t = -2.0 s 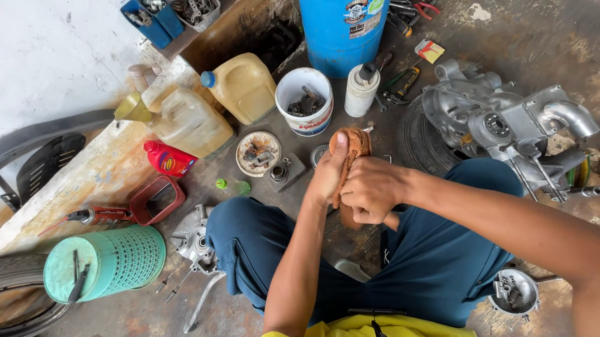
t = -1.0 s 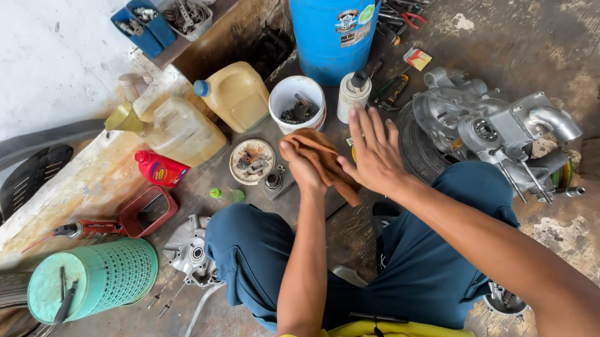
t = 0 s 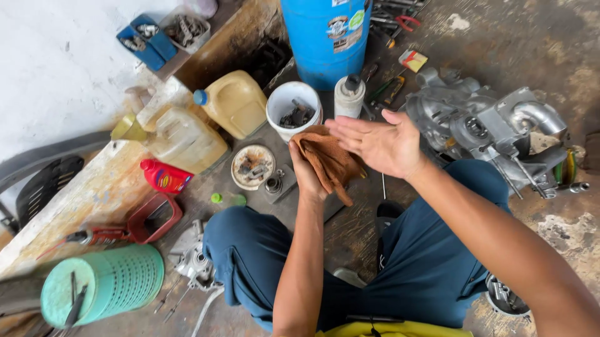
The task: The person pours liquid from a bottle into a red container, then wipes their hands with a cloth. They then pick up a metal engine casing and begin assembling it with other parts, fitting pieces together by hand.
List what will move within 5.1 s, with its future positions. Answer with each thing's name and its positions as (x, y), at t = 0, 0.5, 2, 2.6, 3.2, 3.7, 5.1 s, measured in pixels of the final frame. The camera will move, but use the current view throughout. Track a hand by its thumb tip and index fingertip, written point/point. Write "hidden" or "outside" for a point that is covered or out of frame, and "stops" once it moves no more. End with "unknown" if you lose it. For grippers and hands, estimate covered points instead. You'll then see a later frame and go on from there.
orange-brown cloth rag: (326, 159) (330, 123) (304, 103) (327, 107) stops
silver engine casing half with curved intake pipe: (499, 125) (499, 125) (499, 125) (499, 125) (499, 125) (499, 125) (484, 134)
large gray engine casing half with long arm: (452, 95) (452, 95) (452, 95) (452, 95) (452, 95) (452, 95) (538, 166)
left hand: (283, 131)/(314, 130) (292, 99)/(327, 101) (296, 102)/(287, 95) (373, 129)/(371, 100) (458, 132)/(458, 110) (500, 146)/(467, 157) (438, 156)/(439, 166)
right hand: (387, 109)/(337, 117) (321, 142)/(324, 109) (313, 90)/(321, 84) (417, 195)/(413, 174) outside outside (541, 179)/(544, 168)

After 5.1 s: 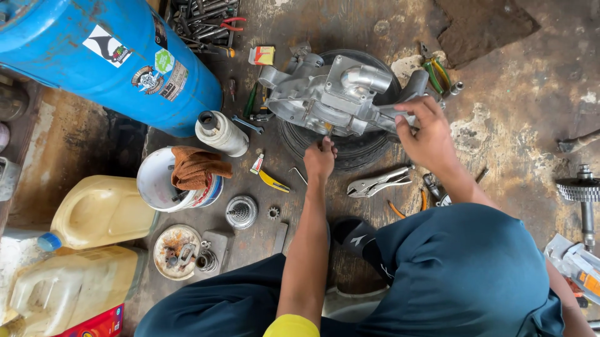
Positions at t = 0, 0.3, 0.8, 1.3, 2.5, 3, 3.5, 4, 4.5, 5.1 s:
large gray engine casing half with long arm: (389, 110) (393, 103) (394, 101) (394, 101) (394, 104) (397, 101) stops
left hand: (323, 139)/(332, 146) (324, 135)/(332, 144) (325, 137)/(328, 142) (321, 137)/(338, 146) (300, 93)/(305, 70) (389, 129)/(328, 100) (398, 125)/(341, 96) (398, 123)/(346, 96) (370, 119)/(334, 96) (356, 122)/(351, 128)
right hand: (402, 118)/(395, 109) (394, 122)/(392, 110) (390, 123)/(391, 116) stops

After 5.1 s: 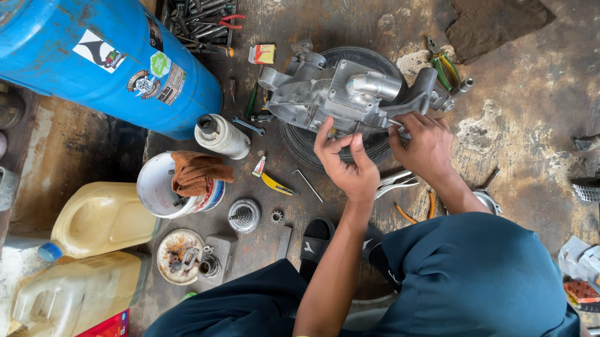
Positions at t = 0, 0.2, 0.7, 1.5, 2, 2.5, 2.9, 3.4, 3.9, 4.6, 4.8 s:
left hand: (359, 133)/(354, 139) (367, 132)/(366, 141) (363, 132)/(355, 139) (342, 123)/(305, 112) (347, 129)/(318, 117) (323, 117)/(310, 102) (326, 110)/(293, 94) (317, 114)/(287, 96) (343, 113)/(294, 97) (375, 128)/(296, 99) (300, 127)/(282, 105)
right hand: (393, 130)/(394, 123) (394, 129)/(394, 124) (394, 127)/(395, 122) (392, 129)/(393, 121) (404, 123)/(417, 87) (360, 108)/(364, 65) (356, 105)/(364, 60) (367, 96)/(370, 52) (384, 96)/(375, 52) (393, 96)/(384, 49) (431, 79)/(411, 40)

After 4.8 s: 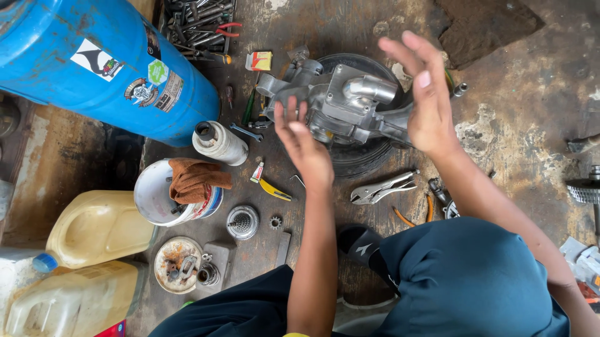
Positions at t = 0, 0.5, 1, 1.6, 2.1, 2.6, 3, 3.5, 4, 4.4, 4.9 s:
silver engine casing half with curved intake pipe: (337, 105) (337, 105) (325, 99) (325, 98) (326, 98) (327, 100) (322, 97) (328, 99) (323, 97) (316, 102) (325, 97)
large gray engine casing half with long arm: (392, 120) (392, 120) (392, 120) (392, 120) (392, 120) (392, 120) (392, 120) (392, 120) (392, 120) (392, 120) (374, 107)
left hand: (299, 124)/(281, 103) (279, 140)/(284, 141) (276, 105)/(267, 93) (283, 104)/(267, 92) (283, 106)/(267, 92) (284, 107)/(267, 93) (282, 104)/(268, 92) (281, 103)/(276, 92) (264, 106)/(256, 97) (249, 100)/(248, 91) (260, 100)/(264, 84)
right hand: (425, 74)/(406, 37) (429, 93)/(412, 80) (344, 135)/(356, 84) (342, 137)/(354, 72) (346, 144)/(350, 83) (352, 150)/(349, 97) (366, 132)/(363, 121) (389, 99)/(395, 102) (403, 79)/(390, 77) (369, 61)/(362, 49) (351, 53)/(343, 40)

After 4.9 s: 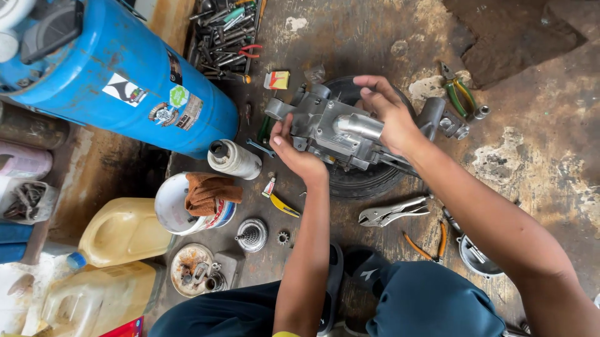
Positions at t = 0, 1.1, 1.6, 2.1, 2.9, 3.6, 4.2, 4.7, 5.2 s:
silver engine casing half with curved intake pipe: (337, 134) (363, 116) (332, 123) (313, 128) (310, 131) (315, 129) stops
large gray engine casing half with long arm: (386, 145) (402, 103) (377, 104) stops
left hand: (276, 136)/(281, 120) (315, 48)/(351, 43) (276, 88)/(317, 68) (255, 114)/(295, 87) (253, 116)/(284, 93) (260, 110)/(289, 86) stops
right hand: (366, 91)/(358, 79) (407, 135)/(419, 119) (355, 141)/(375, 119) (332, 150)/(353, 113) (330, 139)/(329, 94) (342, 138)/(333, 100) (347, 139)/(339, 110) (346, 130)/(333, 99) (343, 138)/(333, 100)

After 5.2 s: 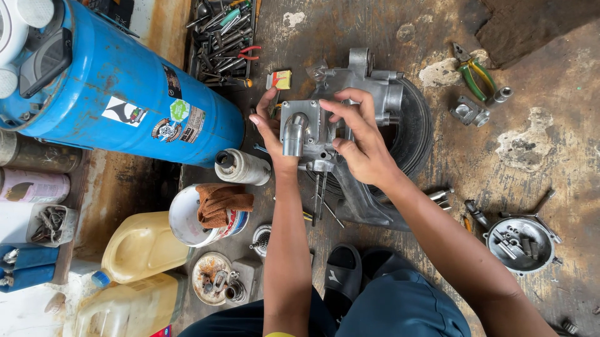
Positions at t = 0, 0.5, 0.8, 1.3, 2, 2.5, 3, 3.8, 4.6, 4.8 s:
right hand: (336, 141)/(320, 102) (337, 145)/(322, 105) (339, 146)/(324, 110) (341, 146)/(325, 114) (345, 144)/(333, 122) (343, 155)/(349, 100) (331, 161)/(353, 97) (349, 151)/(383, 107) (337, 165)/(350, 121) (336, 168)/(350, 124)

